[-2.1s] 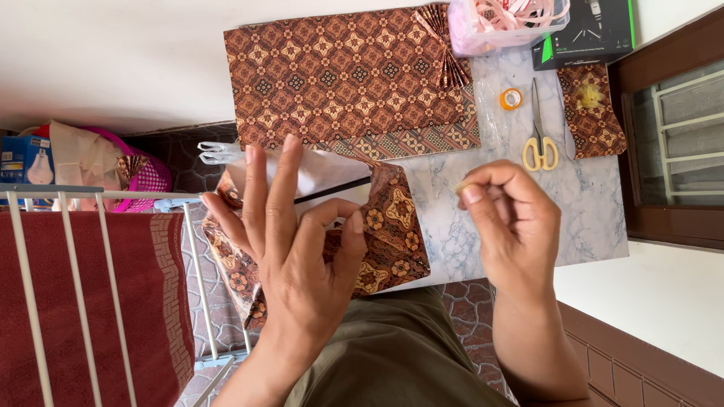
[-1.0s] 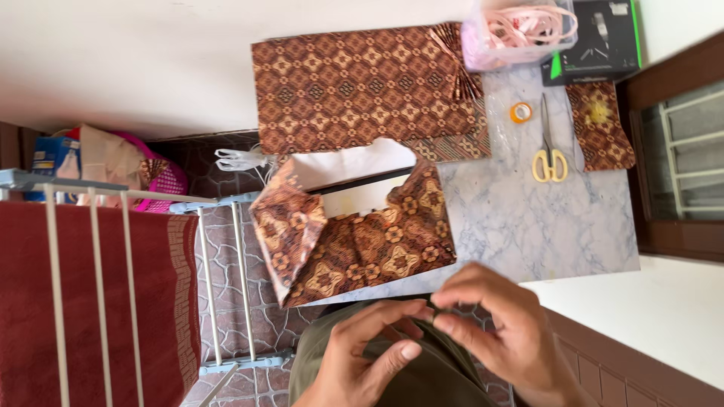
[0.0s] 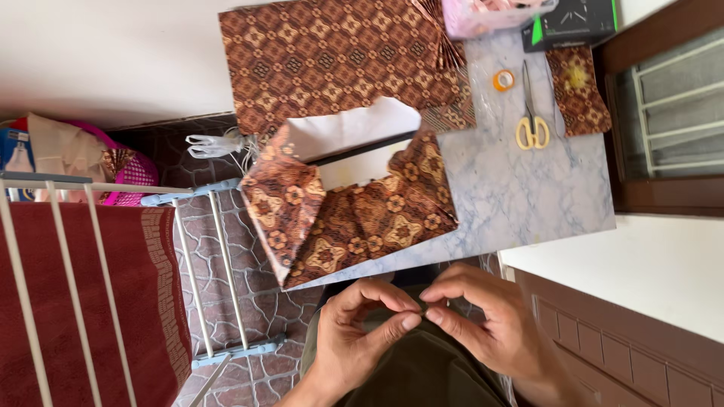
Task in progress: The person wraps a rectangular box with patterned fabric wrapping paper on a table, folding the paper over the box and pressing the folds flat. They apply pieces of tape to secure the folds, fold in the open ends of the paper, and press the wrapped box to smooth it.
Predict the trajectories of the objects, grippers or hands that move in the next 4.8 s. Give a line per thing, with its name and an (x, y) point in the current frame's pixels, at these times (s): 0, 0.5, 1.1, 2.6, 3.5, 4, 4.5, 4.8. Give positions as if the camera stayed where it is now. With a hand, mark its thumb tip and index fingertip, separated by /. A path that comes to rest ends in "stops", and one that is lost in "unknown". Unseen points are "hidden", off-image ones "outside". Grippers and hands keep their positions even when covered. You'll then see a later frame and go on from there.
small piece of clear yellowish tape: (423, 312) (524, 279) (670, 211) (620, 79) hidden hidden hidden hidden
left hand: (412, 317)/(400, 307) (522, 289)/(519, 268) (674, 209)/(656, 210) (580, 165)/(571, 167) (577, 180)/(568, 182) (548, 210)/(540, 210) (398, 303)/(382, 300) (324, 250)/(287, 228)
right hand: (427, 310)/(429, 295) (537, 281)/(531, 276) (676, 214)/(666, 219) (620, 80)/(631, 76) (591, 129)/(611, 98) (599, 158)/(609, 136) (532, 202)/(527, 182) (444, 207)/(462, 162)

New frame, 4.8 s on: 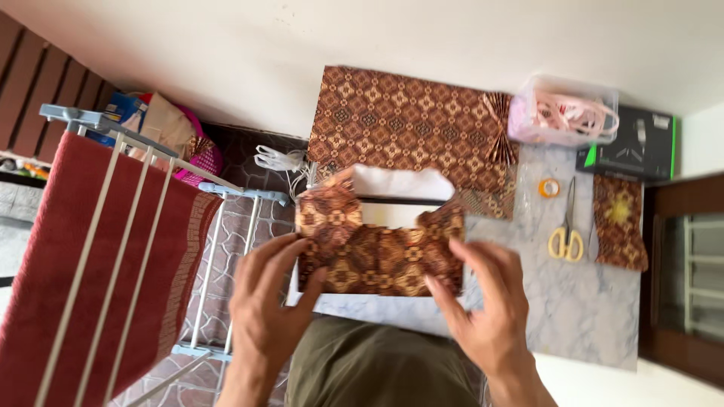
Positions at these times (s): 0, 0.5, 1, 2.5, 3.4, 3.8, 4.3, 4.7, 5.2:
box wrapped in brown batik paper: (380, 237) (375, 253) (371, 244) (365, 249) (365, 250) (369, 254) (366, 253) (365, 247) (367, 246)
left hand: (322, 272)/(301, 242) (326, 274)/(323, 248) (343, 275)/(344, 234) (318, 222)/(293, 163) (330, 239)/(318, 179) (327, 238)/(314, 180) (328, 244)/(318, 187) (320, 242)/(324, 206) (319, 247)/(324, 230)
right hand: (434, 276)/(459, 243) (410, 239)/(416, 229) (384, 250)/(390, 215) (392, 265)/(402, 240) (364, 233)/(412, 199) (450, 227)/(478, 190) (386, 248)/(411, 177) (409, 245)/(406, 211) (411, 243)/(413, 239)

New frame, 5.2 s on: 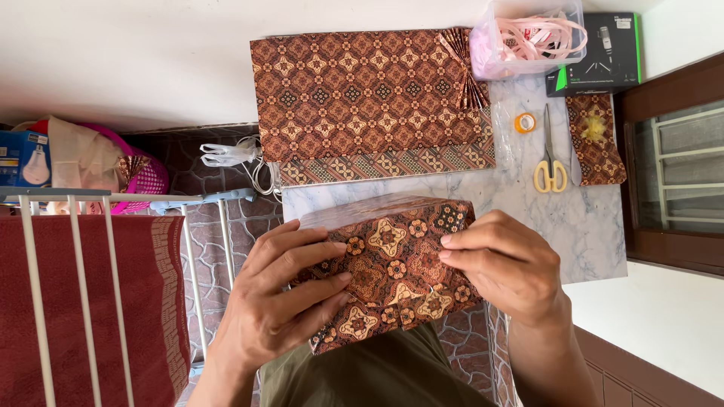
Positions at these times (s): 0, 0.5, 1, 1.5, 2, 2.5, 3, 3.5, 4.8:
box wrapped in brown batik paper: (390, 269) (389, 267) (394, 247) (432, 221) (414, 186) (352, 227) (393, 243) (397, 253) (397, 253)
left hand: (345, 297)/(345, 278) (335, 366)/(344, 281) (363, 329)/(362, 269) (316, 222)/(281, 171) (297, 242)/(288, 205) (422, 311)/(424, 263) (438, 328)/(468, 281) (447, 404)/(473, 379) (581, 395)/(575, 378)
right hand: (439, 255)/(443, 254) (443, 322)/(435, 268) (399, 319)/(402, 276) (443, 262)/(473, 229) (473, 253)/(534, 221) (445, 235)/(410, 220) (420, 261)/(409, 251) (537, 287)/(519, 254) (561, 300)/(552, 295)

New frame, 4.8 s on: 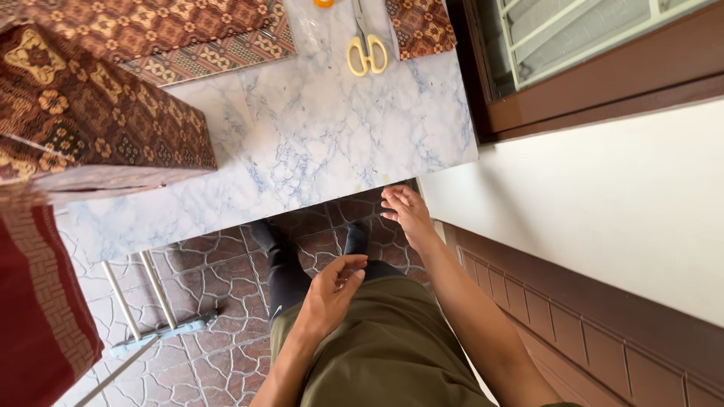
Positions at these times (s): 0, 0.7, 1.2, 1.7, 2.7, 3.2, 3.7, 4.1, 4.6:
box wrapped in brown batik paper: (96, 119) (96, 119) (96, 119) (96, 119) (26, 130) (11, 110) (45, 130) (28, 130) (35, 130)
left hand: (360, 273)/(363, 259) (295, 395)/(331, 367) outside/(93, 384) outside outside outside outside outside outside
right hand: (389, 194)/(386, 192) (393, 191)/(390, 197) (375, 211)/(373, 193) (237, 180)/(252, 120) outside outside outside outside outside

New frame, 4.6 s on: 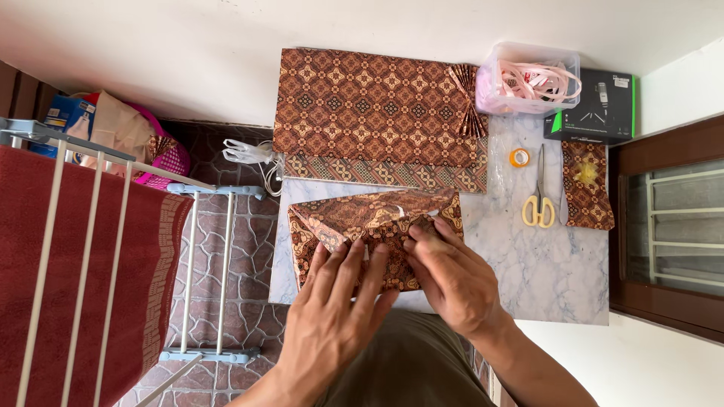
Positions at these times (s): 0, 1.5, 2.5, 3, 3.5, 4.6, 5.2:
box wrapped in brown batik paper: (377, 240) (383, 258) (385, 261) (390, 264) stops
strip of clear yellowish tape: hidden hidden (452, 262) (462, 252) (451, 249) (424, 258) (416, 263)
left hand: (391, 290)/(379, 246) (352, 308)/(340, 295) (347, 269)/(313, 205) stops
right hand: (408, 254)/(423, 238) (431, 264)/(444, 229) (438, 263)/(447, 243) (457, 266)/(456, 247) (412, 278)/(434, 249) (401, 274)/(401, 256) (402, 272)/(404, 267)

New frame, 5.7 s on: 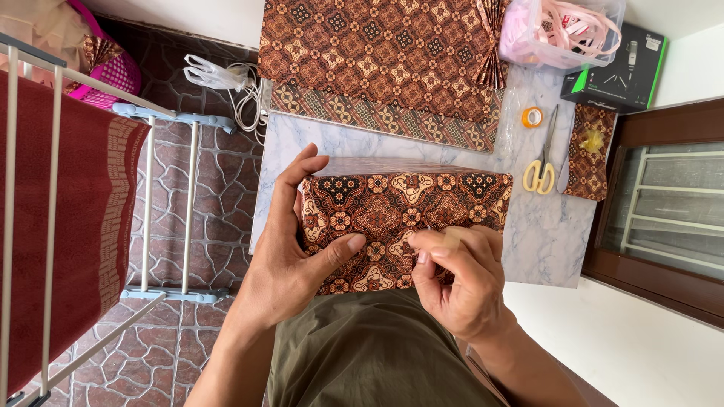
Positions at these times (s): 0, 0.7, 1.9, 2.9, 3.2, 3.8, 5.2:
strip of clear yellowish tape: (449, 239) (449, 237) (446, 240) (445, 246) (449, 242) (453, 251) (423, 242)
right hand: (423, 244)/(438, 244) (425, 244)/(438, 249) (431, 243)/(436, 251) (428, 243)/(445, 254) (429, 244)/(451, 254) (431, 245)/(457, 258) (425, 232)/(429, 244)

